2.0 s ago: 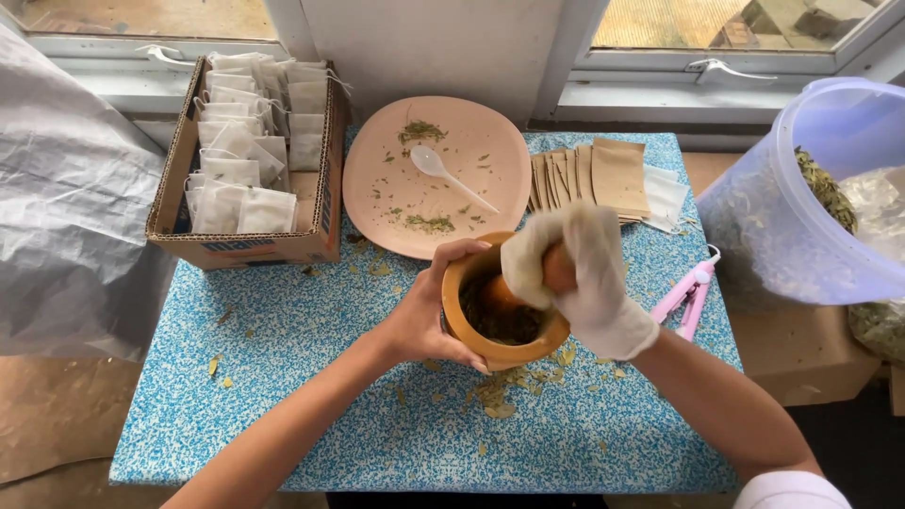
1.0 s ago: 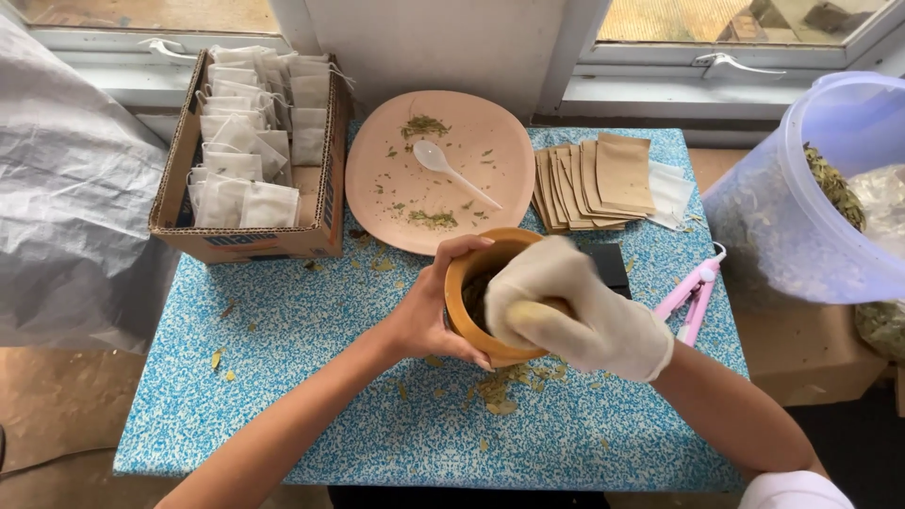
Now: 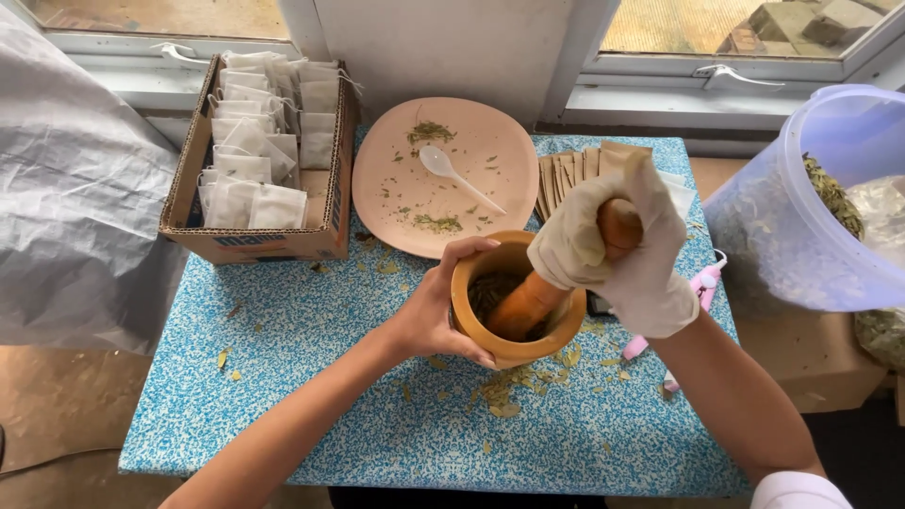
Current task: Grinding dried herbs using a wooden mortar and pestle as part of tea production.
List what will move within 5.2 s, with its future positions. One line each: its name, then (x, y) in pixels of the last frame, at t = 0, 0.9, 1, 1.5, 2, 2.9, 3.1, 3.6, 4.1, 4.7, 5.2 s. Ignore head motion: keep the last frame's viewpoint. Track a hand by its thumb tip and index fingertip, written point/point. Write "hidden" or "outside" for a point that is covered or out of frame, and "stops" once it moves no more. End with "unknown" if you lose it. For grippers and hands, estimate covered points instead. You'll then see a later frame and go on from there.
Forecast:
wooden pestle: (563, 273) (557, 281) (546, 275) (541, 281) (534, 303) (536, 298) (560, 274) (552, 291) (550, 277) (571, 288) (550, 328)
right hand: (632, 157)/(576, 266) (629, 159)/(576, 270) (595, 186)/(543, 276) (595, 177)/(539, 280) (528, 282)/(528, 336) (577, 257)/(531, 328) (654, 154)/(589, 267) (600, 285)/(540, 329) (602, 176)/(561, 283) (623, 188)/(574, 308) (551, 347)/(541, 361)

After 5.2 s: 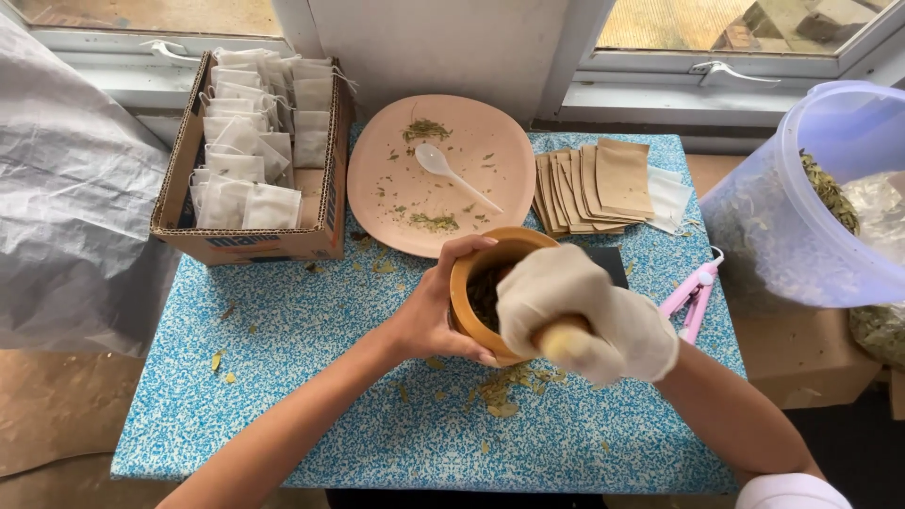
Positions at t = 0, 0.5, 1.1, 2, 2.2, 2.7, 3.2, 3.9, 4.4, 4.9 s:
wooden pestle: (549, 328) (536, 267) (542, 273) (542, 283) (544, 275) (535, 289) (544, 282) (558, 295) (571, 284) (573, 279)
left hand: (497, 366)/(493, 237) (500, 365)/(494, 238) (498, 367)/(494, 239) (502, 365)/(497, 238) (503, 365)/(496, 240) (501, 366)/(494, 231) (499, 367)/(480, 218) stops
right hand: (551, 347)/(539, 361) (591, 180)/(528, 271) (575, 168)/(532, 271) (590, 179)/(541, 287) (584, 166)/(538, 271) (606, 268)/(536, 321) (578, 280)/(548, 281) (598, 287)/(571, 300) (633, 271)/(590, 290) (636, 272)/(590, 290)

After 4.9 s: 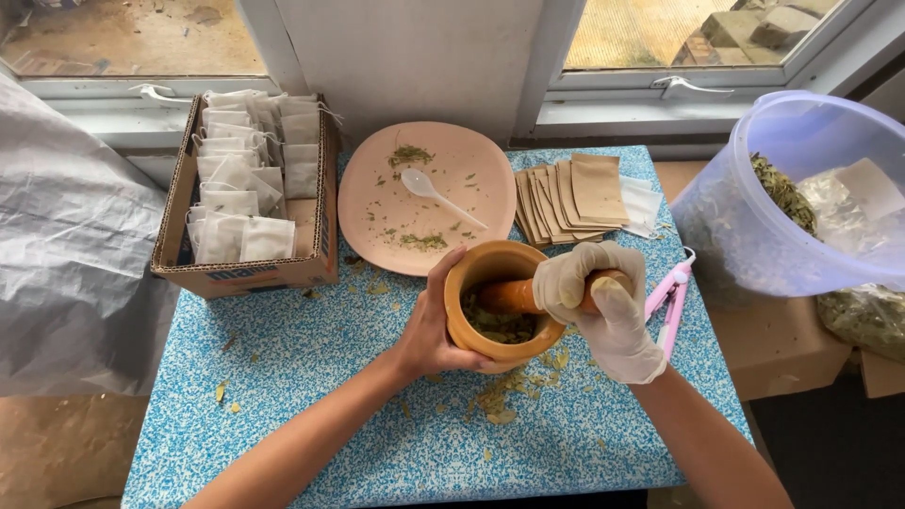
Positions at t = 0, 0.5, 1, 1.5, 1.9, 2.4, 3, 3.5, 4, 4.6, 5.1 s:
wooden pestle: (552, 294) (543, 297) (541, 296) (528, 264) (549, 277) (537, 294) (521, 286) (534, 292) (546, 295) (523, 302) (522, 298)
left hand: (499, 367)/(466, 239) (494, 370)/(464, 242) (499, 376)/(462, 234) (499, 371)/(476, 242) (495, 364)/(482, 256) stops
right hand: (603, 285)/(568, 303) (594, 292)/(564, 309) (573, 287)/(554, 310) (531, 221)/(538, 265) (569, 254)/(592, 314) (539, 306)/(566, 356) (498, 265)/(537, 322) (506, 285)/(545, 343) (568, 233)/(577, 302) (519, 296)/(541, 350) (506, 293)/(535, 340)

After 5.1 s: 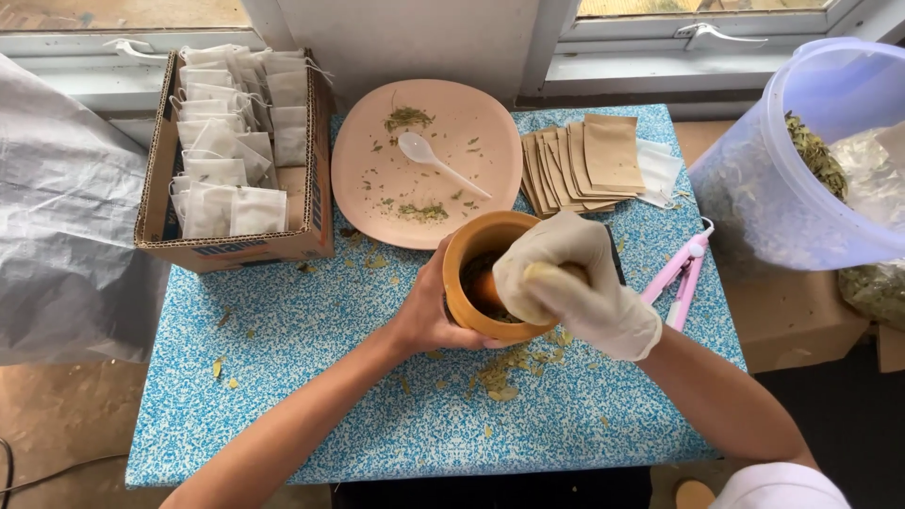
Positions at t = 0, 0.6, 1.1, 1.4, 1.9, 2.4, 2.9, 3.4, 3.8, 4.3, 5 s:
wooden pestle: (526, 284) (547, 274) (544, 282) (558, 277) (544, 267) (526, 264) (539, 276) (536, 294) (544, 283) (544, 304) (544, 267)
right hand: (508, 279)/(540, 330) (516, 270)/(551, 325) (532, 296)/(559, 341) (634, 186)/(588, 274) (540, 232)/(559, 302) (543, 185)/(544, 251) (545, 196)/(561, 265) (495, 295)/(514, 338) (512, 268)/(535, 311) (518, 315)/(539, 357) (521, 245)/(545, 307)

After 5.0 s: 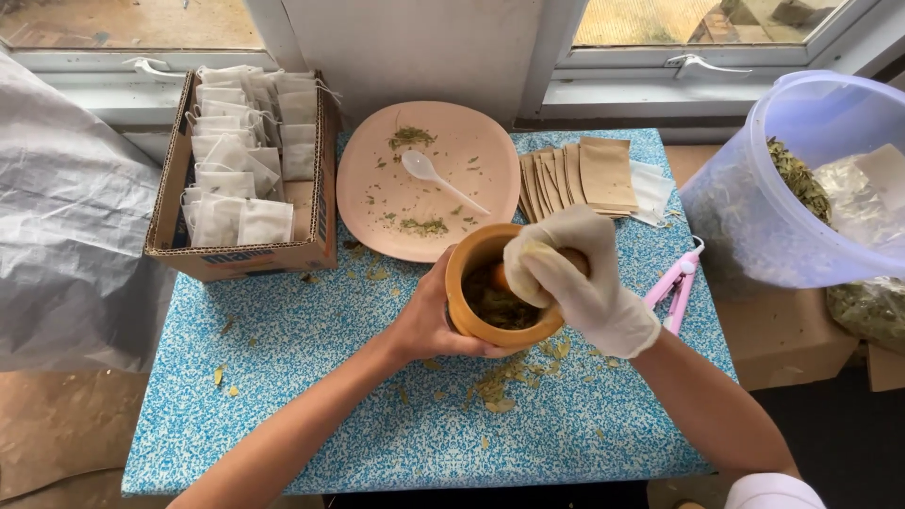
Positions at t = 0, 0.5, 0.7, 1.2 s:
wooden pestle: (537, 270) (529, 275) (524, 281) (533, 291)
right hand: (515, 250)/(539, 308) (518, 236)/(548, 291) (547, 214)/(558, 278) (510, 300)/(538, 332)

